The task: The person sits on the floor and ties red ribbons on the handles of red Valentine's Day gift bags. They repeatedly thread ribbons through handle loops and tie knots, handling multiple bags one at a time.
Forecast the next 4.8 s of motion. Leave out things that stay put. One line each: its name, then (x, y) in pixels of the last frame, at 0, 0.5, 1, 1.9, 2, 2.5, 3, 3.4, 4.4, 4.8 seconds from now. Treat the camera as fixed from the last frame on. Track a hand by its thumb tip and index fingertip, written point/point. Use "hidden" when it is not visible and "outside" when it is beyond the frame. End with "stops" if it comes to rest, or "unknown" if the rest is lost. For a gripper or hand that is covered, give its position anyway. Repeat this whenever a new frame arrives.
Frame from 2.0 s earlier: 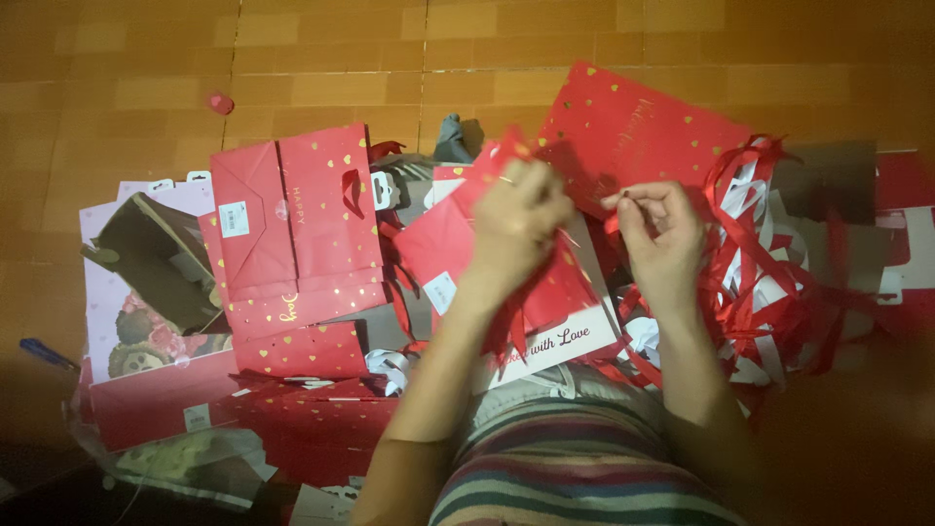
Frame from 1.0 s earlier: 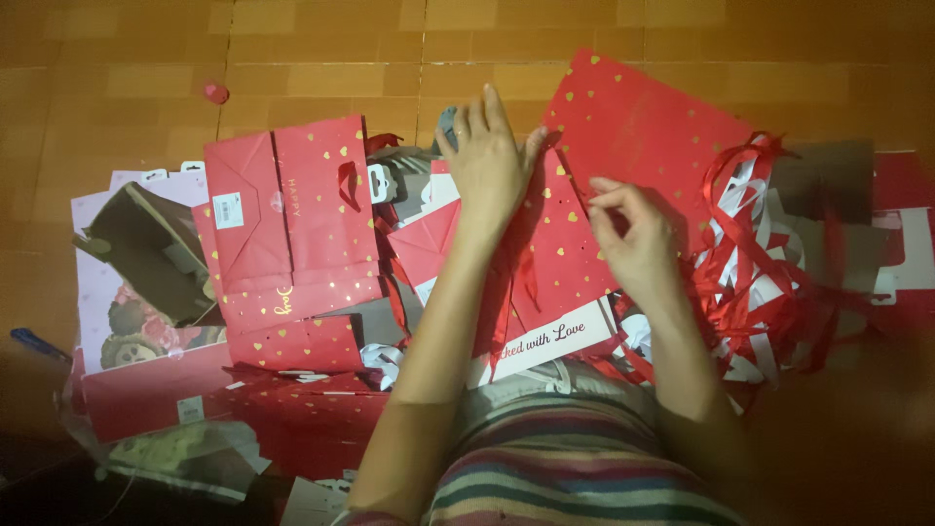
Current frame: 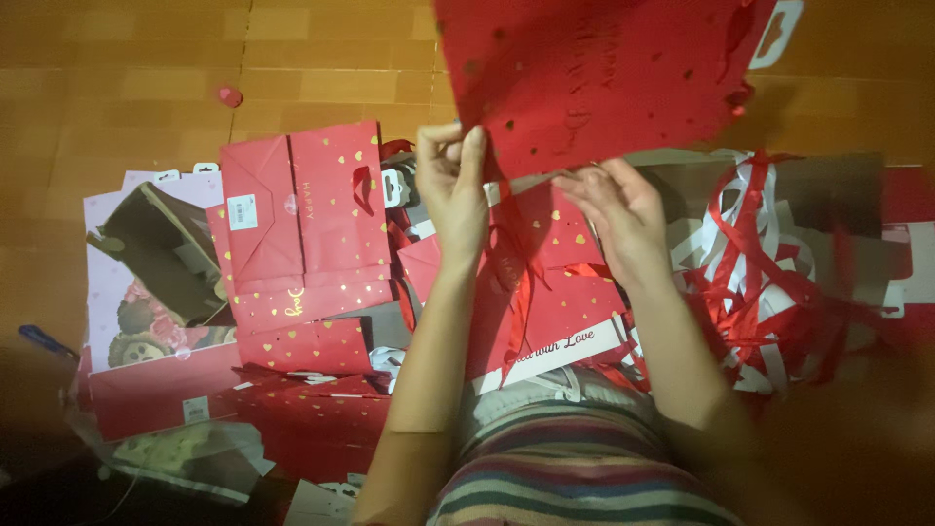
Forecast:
red Valentine's gift bag with gold hearts: (599, 70) (423, 118) (273, 190) (295, 263) stops
red Valentine's gift bag with gold hearts: (519, 266) (519, 266) (519, 266) (519, 266) (519, 266) (519, 266) (507, 263) (506, 259) (494, 253) (495, 254)
red satin ribbon: hidden hidden (434, 277) (434, 277) (434, 277) (489, 251) (550, 227) (555, 225) (576, 221) (577, 226)
left hand: (476, 136)/(466, 138) (376, 230)/(362, 228) (295, 296)/(257, 289) (339, 277)/(312, 261) (351, 271)/(327, 253) (477, 247)/(476, 229) (549, 230)/(538, 200) (540, 208)/(545, 191) (563, 226)/(569, 218) (566, 234)/(574, 225)
right hand: (593, 173)/(583, 175) (418, 219)/(415, 198) (303, 273)/(298, 254) (366, 288)/(352, 236) (378, 285)/(357, 238) (508, 254)/(502, 242) (566, 271)/(564, 247) (557, 255)/(561, 247) (591, 234)/(595, 225) (599, 221)/(604, 217)

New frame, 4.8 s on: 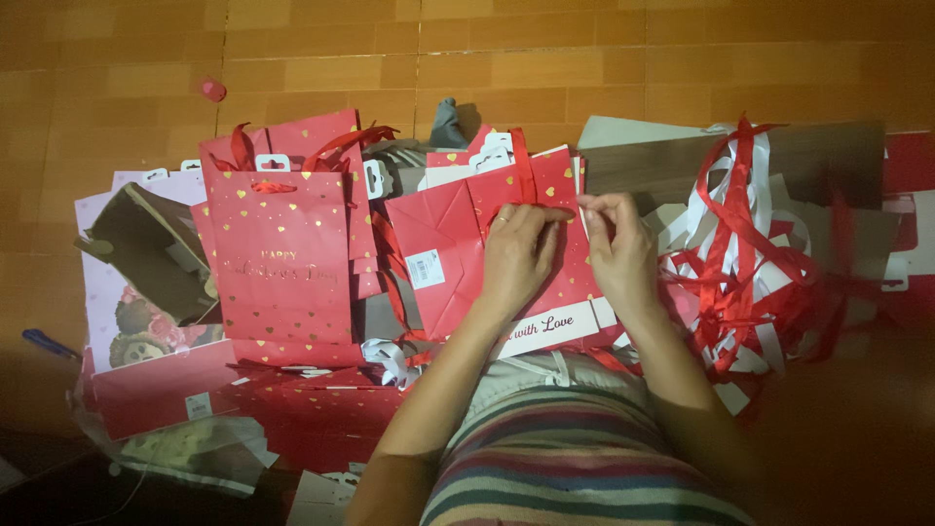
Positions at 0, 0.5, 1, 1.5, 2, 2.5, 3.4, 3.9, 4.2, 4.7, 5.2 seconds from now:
red satin ribbon: (567, 219) (561, 214) (556, 215) (553, 230) (540, 248) (543, 256) (542, 243) (526, 232) (511, 227) (535, 251) (547, 246)
left hand: (557, 225)/(565, 216) (546, 219)/(555, 206) (562, 223)/(547, 214) (546, 226)/(532, 226) (537, 229)/(529, 245) (537, 228)/(534, 241) (547, 256)/(540, 261) (484, 215)/(488, 218) (407, 192)/(419, 189) (513, 197)/(517, 200) (546, 210)/(548, 202)
right hand: (592, 210)/(597, 206) (596, 203)/(597, 198) (597, 200)/(595, 197) (580, 220)/(578, 216) (571, 242)/(568, 232) (566, 255)/(563, 250) (557, 259)/(549, 230) (566, 256)/(572, 251) (565, 256)/(570, 250) (571, 234)/(587, 188) (564, 213)/(571, 172)

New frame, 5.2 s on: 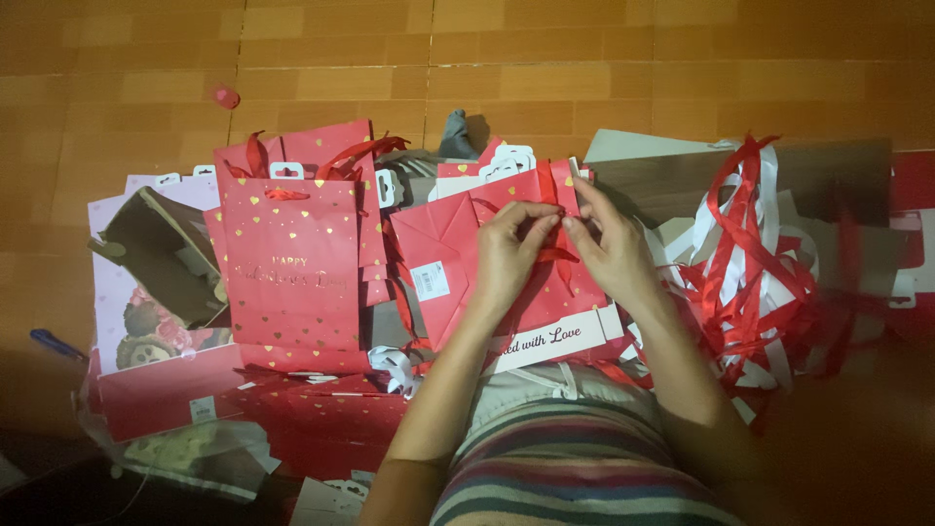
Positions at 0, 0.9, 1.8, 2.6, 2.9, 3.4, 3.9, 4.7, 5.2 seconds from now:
left hand: (551, 218)/(554, 210) (560, 217)/(558, 205) (561, 214)/(537, 212) (555, 213)/(531, 212) (548, 214)/(527, 214) (548, 214)/(527, 217) (546, 213)/(529, 218) (555, 222)/(554, 213) (565, 217)/(551, 209)
right hand: (570, 222)/(577, 181) (582, 225)/(578, 215) (580, 225)/(579, 205) (579, 228)/(584, 205) (577, 227)/(583, 210) (578, 223)/(580, 209) (578, 224)/(580, 211) (578, 224)/(582, 202) (578, 225)/(582, 203)

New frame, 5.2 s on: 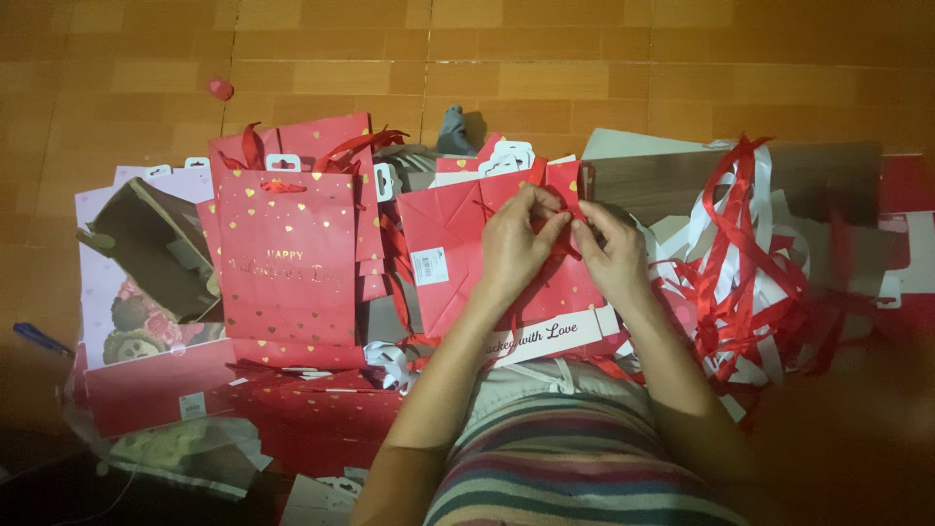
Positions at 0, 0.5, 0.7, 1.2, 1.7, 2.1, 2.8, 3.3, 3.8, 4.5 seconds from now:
red satin ribbon: (560, 248) (561, 250) (562, 251) (556, 250) (556, 253) (557, 251) (589, 209) (580, 219) (577, 234) (565, 237)
left hand: (565, 216)/(551, 208) (572, 218)/(555, 207) (573, 216)/(556, 209) (552, 198)/(555, 207) (557, 204)/(554, 207) (552, 201)/(554, 206) (553, 208)/(556, 207) (560, 218)/(559, 204) stops
right hand: (577, 225)/(581, 204) (577, 227)/(579, 208) (575, 229)/(575, 216) (589, 219)/(577, 206) (578, 219)/(569, 208) (588, 214)/(582, 213) (658, 186)/(649, 182) (665, 190)/(666, 181) (596, 208)/(593, 194) (569, 231)/(568, 219)

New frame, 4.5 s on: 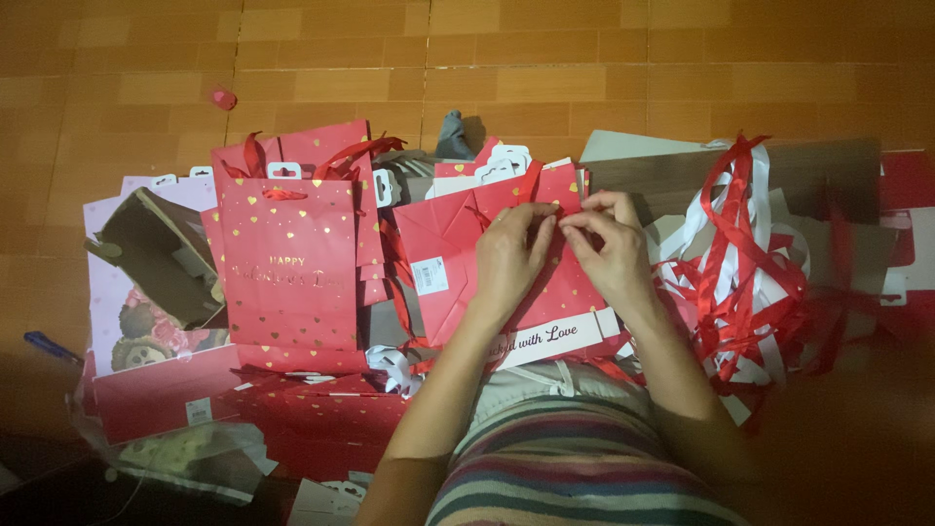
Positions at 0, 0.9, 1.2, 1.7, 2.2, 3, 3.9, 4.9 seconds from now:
red Valentine's gift bag with gold hearts: (497, 256) (497, 256) (496, 256) (536, 230) (629, 194) (499, 165) stops
red satin ribbon: (562, 237) (567, 240) (562, 240) (599, 241) (696, 248) (616, 184) stops
red satin ribbon: (530, 183) (530, 183) (530, 183) (502, 187) (500, 241) (499, 334) (498, 362) (580, 262)
left hand: (552, 220)/(549, 210) (546, 218)/(545, 210) (544, 218)/(542, 210) (525, 213)/(520, 205) (487, 210)/(485, 201) (559, 245)/(531, 188) (571, 257)/(555, 186) (579, 250)/(585, 230)
right hand: (566, 230)/(566, 219) (568, 228)/(580, 190) (569, 228)/(577, 216) (613, 221)/(614, 213) (733, 219)/(747, 204) (590, 248)/(580, 238) (523, 360)/(520, 347) (599, 234)/(595, 226)

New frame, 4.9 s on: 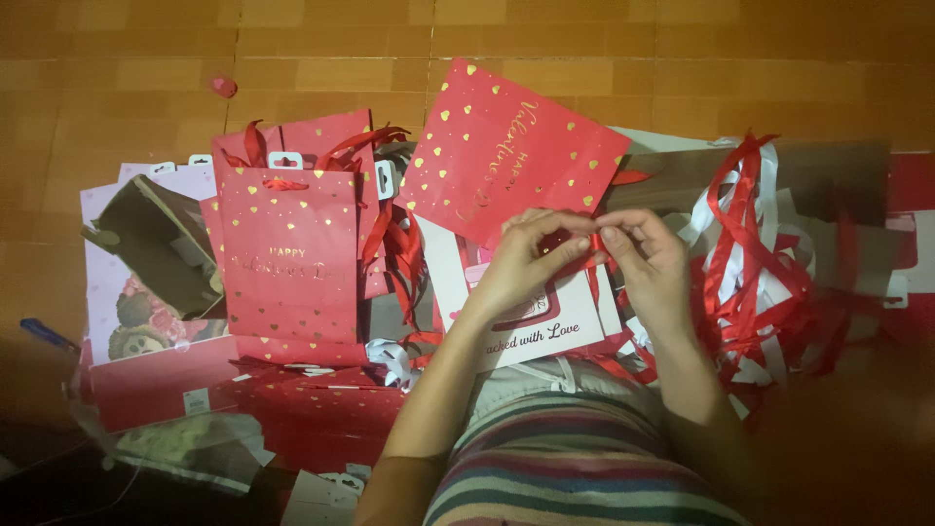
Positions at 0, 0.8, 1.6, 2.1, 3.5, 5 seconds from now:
red satin ribbon: (587, 260) (586, 274) (589, 276) (588, 279) (574, 277) (570, 266)
left hand: (586, 248)/(592, 228) (571, 242)/(581, 215) (586, 246)/(577, 224) (598, 258)/(604, 221) (538, 230)/(540, 224) (548, 232)/(543, 227)
right hand: (606, 232)/(602, 224) (621, 226)/(618, 218) (589, 245)/(587, 233) (596, 239)/(592, 242) (587, 234)/(592, 230) (564, 245)/(570, 242)

